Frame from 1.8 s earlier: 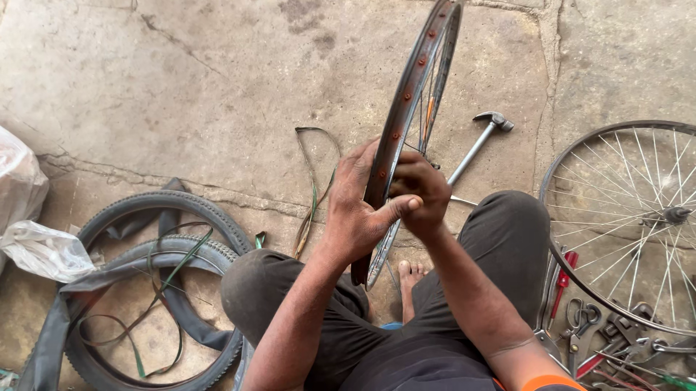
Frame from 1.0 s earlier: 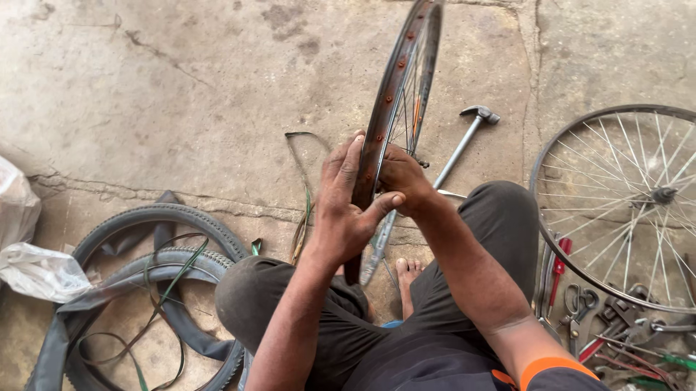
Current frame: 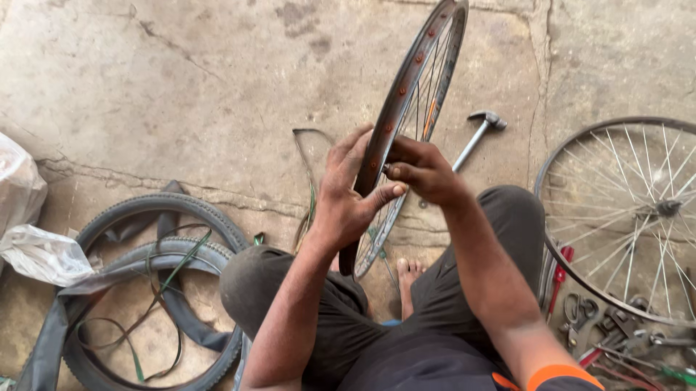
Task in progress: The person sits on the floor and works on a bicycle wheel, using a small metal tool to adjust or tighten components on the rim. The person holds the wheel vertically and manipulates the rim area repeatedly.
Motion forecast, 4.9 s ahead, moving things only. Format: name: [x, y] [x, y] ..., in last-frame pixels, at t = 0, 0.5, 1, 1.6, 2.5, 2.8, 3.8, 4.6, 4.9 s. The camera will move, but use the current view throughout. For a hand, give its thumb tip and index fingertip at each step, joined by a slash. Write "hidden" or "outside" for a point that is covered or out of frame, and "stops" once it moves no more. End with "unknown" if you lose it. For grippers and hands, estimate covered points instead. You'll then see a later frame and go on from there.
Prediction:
bicycle wheel with rusty rim and orange sticker: [403, 133] [398, 130] [394, 133] [392, 132] [392, 133] [391, 133] [391, 129] [382, 130] [383, 128]
small metal spoke wrench: [387, 169] [385, 164] [382, 164] [378, 163] [377, 161] [373, 166] [378, 166] [372, 158] [369, 154]
left hand: [404, 192]/[375, 130] [403, 187]/[371, 127] [399, 181]/[367, 126] [396, 179]/[365, 125] [393, 180]/[364, 127] [393, 181]/[361, 124] [393, 181]/[367, 127] [393, 175]/[355, 120] [389, 177]/[355, 120]
right hand: [388, 170]/[375, 152] [365, 160]/[375, 147] [384, 165]/[368, 156] [384, 161]/[374, 151] [381, 162]/[372, 147] [374, 165]/[370, 157] [383, 173]/[378, 162] [364, 135]/[355, 147] [377, 143]/[364, 151]

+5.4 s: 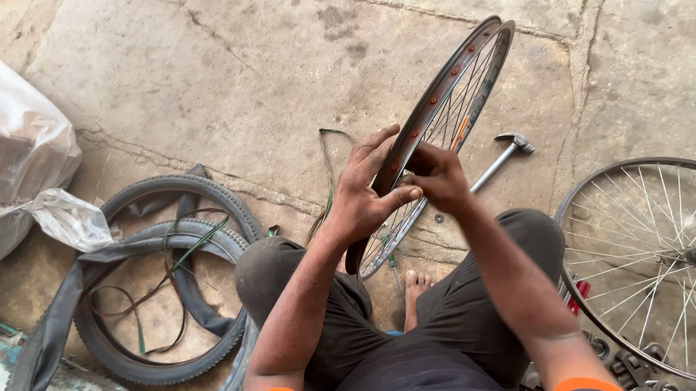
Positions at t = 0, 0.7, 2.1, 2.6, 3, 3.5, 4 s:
left hand: [421, 194]/[402, 133] [420, 188]/[399, 132] [407, 179]/[386, 129] [431, 192]/[406, 135] [440, 206]/[413, 142] [432, 204]/[411, 139] [434, 195]/[409, 136]
right hand: [399, 179]/[396, 164] [397, 172]/[408, 151] [394, 173]/[390, 167] [401, 174]/[407, 148] [415, 181]/[403, 170] [419, 178]/[398, 169] [396, 160]/[417, 169]

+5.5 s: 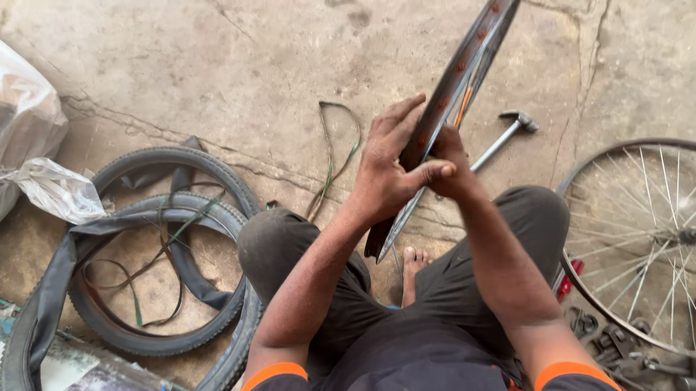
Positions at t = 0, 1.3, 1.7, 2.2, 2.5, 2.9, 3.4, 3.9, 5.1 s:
bicycle wheel with rusty rim and orange sticker: [442, 119] [442, 117] [439, 120] [437, 112] [438, 111] [431, 110] [435, 110] [430, 109] [431, 116]
small metal spoke wrench: hidden [449, 130] [439, 131] [441, 133] [425, 151] [422, 137] [420, 135] [412, 136] hidden
left hand: [453, 173]/[429, 103] [449, 168]/[430, 110] [438, 176]/[423, 113] [436, 174]/[421, 112] [441, 173]/[415, 103] [436, 163]/[409, 96] [434, 164]/[412, 99] [400, 128]/[406, 102] [445, 168]/[417, 107]
right hand: [405, 152]/[410, 141] [447, 141]/[446, 136] [437, 137]/[439, 126] [438, 141]/[438, 127] [425, 155]/[423, 141] [429, 143]/[427, 130] [429, 134]/[421, 124] [416, 140]/[414, 128] [422, 149]/[421, 134]

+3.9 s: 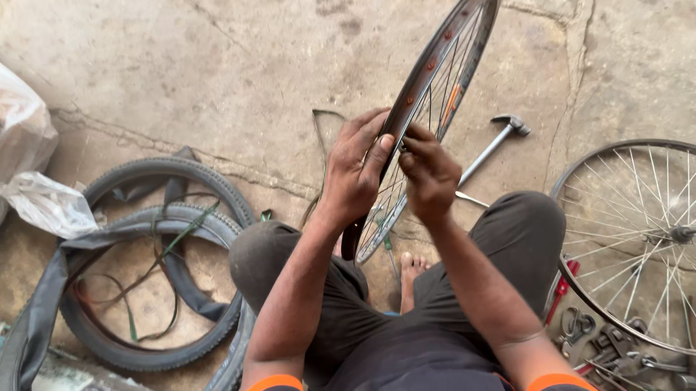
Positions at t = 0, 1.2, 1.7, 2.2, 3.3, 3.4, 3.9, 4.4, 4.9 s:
bicycle wheel with rusty rim and orange sticker: [420, 122] [420, 129] [428, 130] [422, 132] [416, 151] [415, 146] [407, 144] stops
small metal spoke wrench: [403, 148] hidden [434, 159] [428, 157] hidden hidden hidden hidden hidden
left hand: [390, 141]/[396, 115] [437, 179]/[407, 120] [441, 188]/[417, 125] [442, 185]/[412, 122] [426, 184]/[399, 120] [425, 183]/[398, 120] [419, 175]/[397, 119] [430, 179]/[400, 119] [425, 174]/[394, 119]
right hand: [407, 152]/[405, 140] [414, 160]/[413, 145] [416, 159]/[425, 143] [416, 160]/[419, 144] [413, 177]/[409, 164] [406, 174]/[403, 161] [418, 149]/[398, 141] [388, 159]/[394, 153] [406, 169]/[403, 154]

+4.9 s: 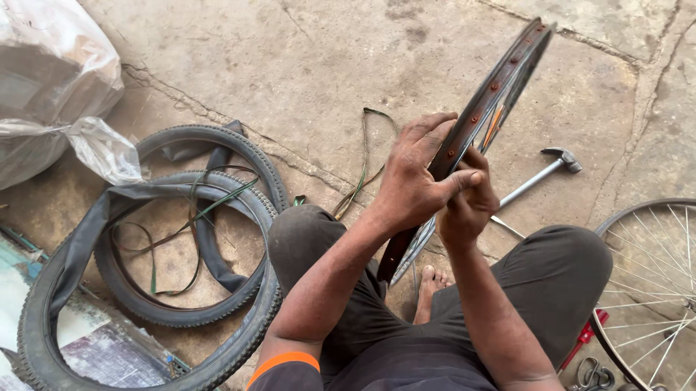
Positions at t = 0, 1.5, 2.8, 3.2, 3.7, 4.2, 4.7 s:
bicycle wheel with rusty rim and orange sticker: [465, 148] [471, 151] [495, 138] [472, 136] [472, 131] [464, 126] [474, 129]
small metal spoke wrench: hidden hidden [494, 162] [455, 173] [454, 164] [453, 155] [457, 165]
left hand: [477, 182]/[457, 123] [481, 189]/[464, 130] [478, 201]/[471, 167] [472, 188]/[453, 121] [479, 189]/[459, 121] [471, 175]/[448, 113] [446, 148]/[453, 121]
right hand: [456, 175]/[454, 160] [440, 170]/[439, 166] [488, 169]/[495, 154] [461, 178]/[458, 166] [472, 158]/[451, 153] [461, 168]/[462, 153] [458, 171]/[464, 158]

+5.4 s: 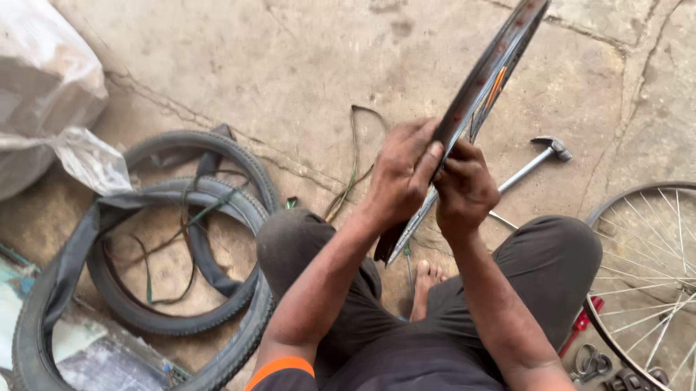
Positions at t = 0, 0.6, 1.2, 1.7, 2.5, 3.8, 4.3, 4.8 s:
bicycle wheel with rusty rim and orange sticker: [462, 124] [464, 129] [465, 122] [474, 134] [463, 128] [474, 132] stops
small metal spoke wrench: [440, 153] [432, 149] [433, 151] [441, 155] [454, 162] hidden [462, 165] hidden
left hand: [432, 141]/[439, 115] [422, 135]/[432, 109] [421, 133]/[430, 110] [485, 189]/[467, 120] [466, 179]/[448, 115] [481, 186]/[465, 125] [481, 184]/[462, 126] [473, 182]/[460, 131]
right hand: [438, 161]/[441, 156] [434, 155]/[431, 146] [416, 159]/[430, 147] [434, 156]/[448, 148] [453, 158]/[452, 145] [434, 165]/[443, 159] [451, 160]/[456, 150] [457, 169]/[461, 158]

